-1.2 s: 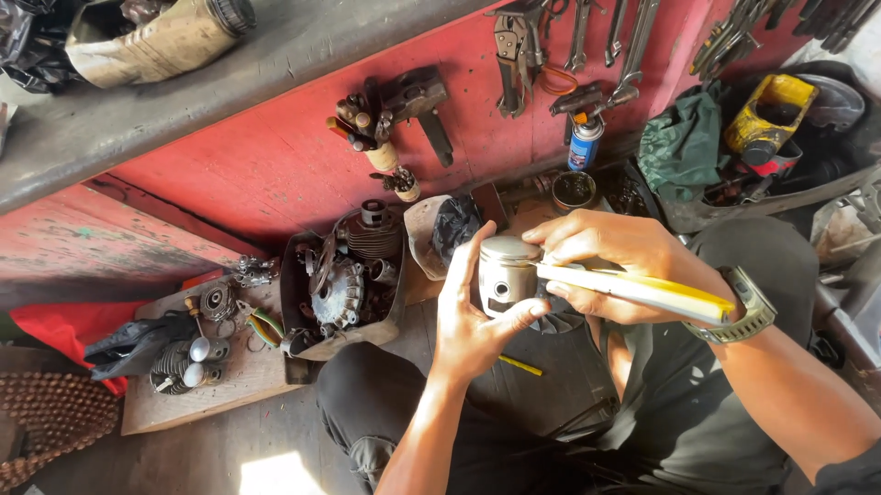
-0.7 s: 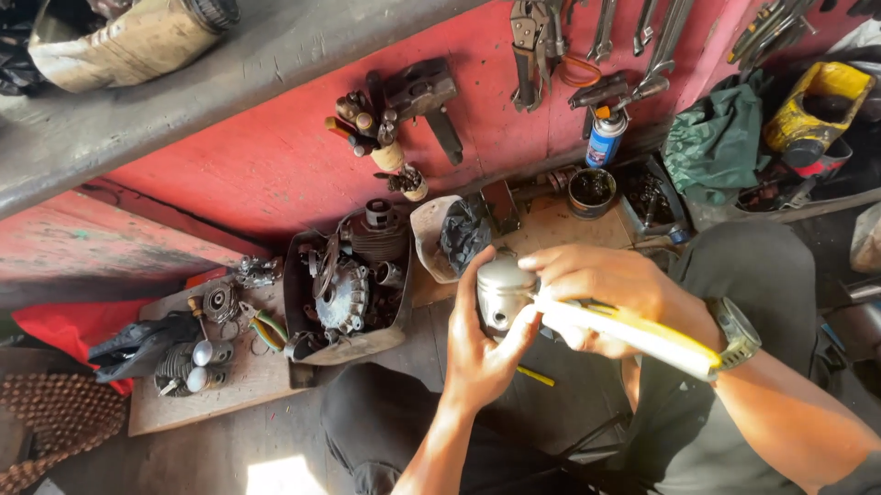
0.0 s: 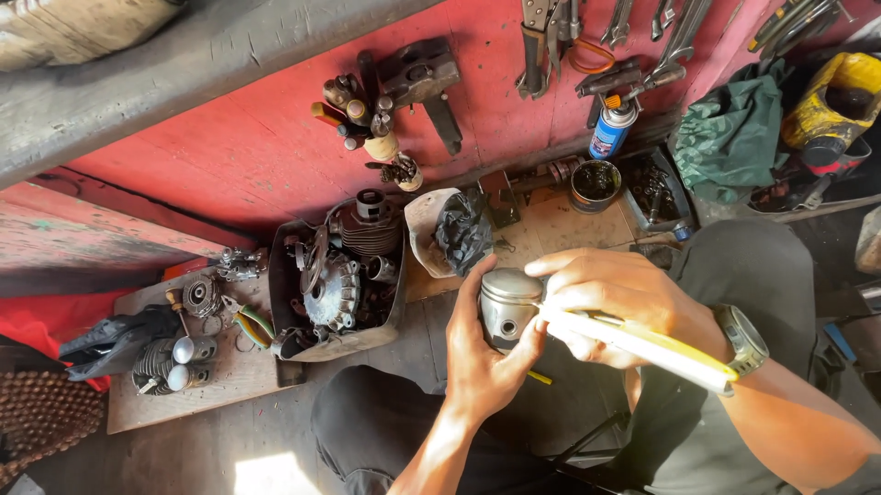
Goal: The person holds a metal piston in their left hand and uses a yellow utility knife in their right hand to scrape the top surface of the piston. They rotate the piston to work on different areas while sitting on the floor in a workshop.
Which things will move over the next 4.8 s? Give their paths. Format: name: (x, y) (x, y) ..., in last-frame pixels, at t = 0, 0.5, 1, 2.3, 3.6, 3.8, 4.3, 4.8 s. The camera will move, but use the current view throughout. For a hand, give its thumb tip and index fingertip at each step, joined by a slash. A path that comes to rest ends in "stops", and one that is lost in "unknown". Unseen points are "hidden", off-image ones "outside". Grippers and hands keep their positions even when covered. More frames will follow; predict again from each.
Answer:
silver metal piston: (509, 308) (512, 310) (518, 313) (531, 340) (546, 324) (550, 316) (532, 299) (526, 295)
yellow utility knife: (637, 348) (636, 352) (636, 353) (684, 385) (693, 355) (752, 311) (727, 306) (701, 321)
left hand: (540, 323)/(491, 259) (540, 322)/(491, 262) (540, 324)/(498, 260) (557, 350)/(503, 287) (568, 345)/(527, 268) (590, 331)/(523, 257) (567, 312)/(513, 250) (559, 310)/(514, 247)
right hand: (566, 341)/(552, 314) (556, 332)/(553, 319) (562, 338)/(556, 316) (597, 357)/(598, 350) (600, 338)/(591, 325) (656, 321)/(636, 290) (627, 292)/(623, 260) (609, 306)/(602, 293)

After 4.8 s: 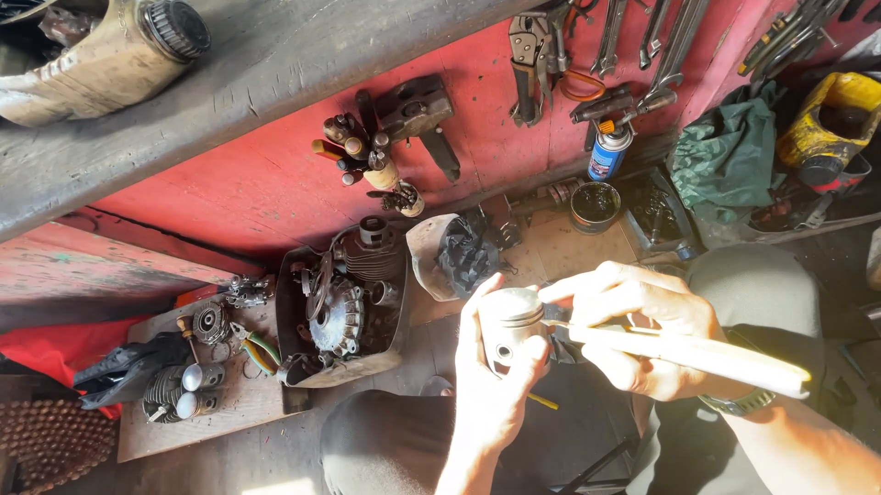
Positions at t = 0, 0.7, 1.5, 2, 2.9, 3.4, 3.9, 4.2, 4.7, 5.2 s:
silver metal piston: (512, 327) (514, 331) (518, 336) (527, 334) (521, 331) (518, 328) (509, 328) (509, 333) (521, 341) (521, 342)
yellow utility knife: (680, 355) (658, 373) (663, 376) (705, 327) (669, 347) (676, 334) (662, 336) (663, 339) (666, 355) (670, 363)
left hand: (541, 344)/(502, 279) (549, 344)/(496, 288) (556, 346)/(502, 292) (563, 354)/(508, 287) (546, 347)/(489, 283) (539, 340)/(499, 285) (529, 339)/(490, 281) (535, 348)/(491, 282) (558, 356)/(508, 290) (555, 358)/(510, 290)
right hand: (591, 340)/(583, 327) (578, 346)/(567, 341) (576, 344)/(570, 344) (614, 327)/(603, 298) (584, 322)/(580, 308) (598, 326)/(591, 310) (584, 329)/(575, 320) (576, 339)/(574, 325) (569, 352)/(577, 342) (578, 350)/(582, 351)

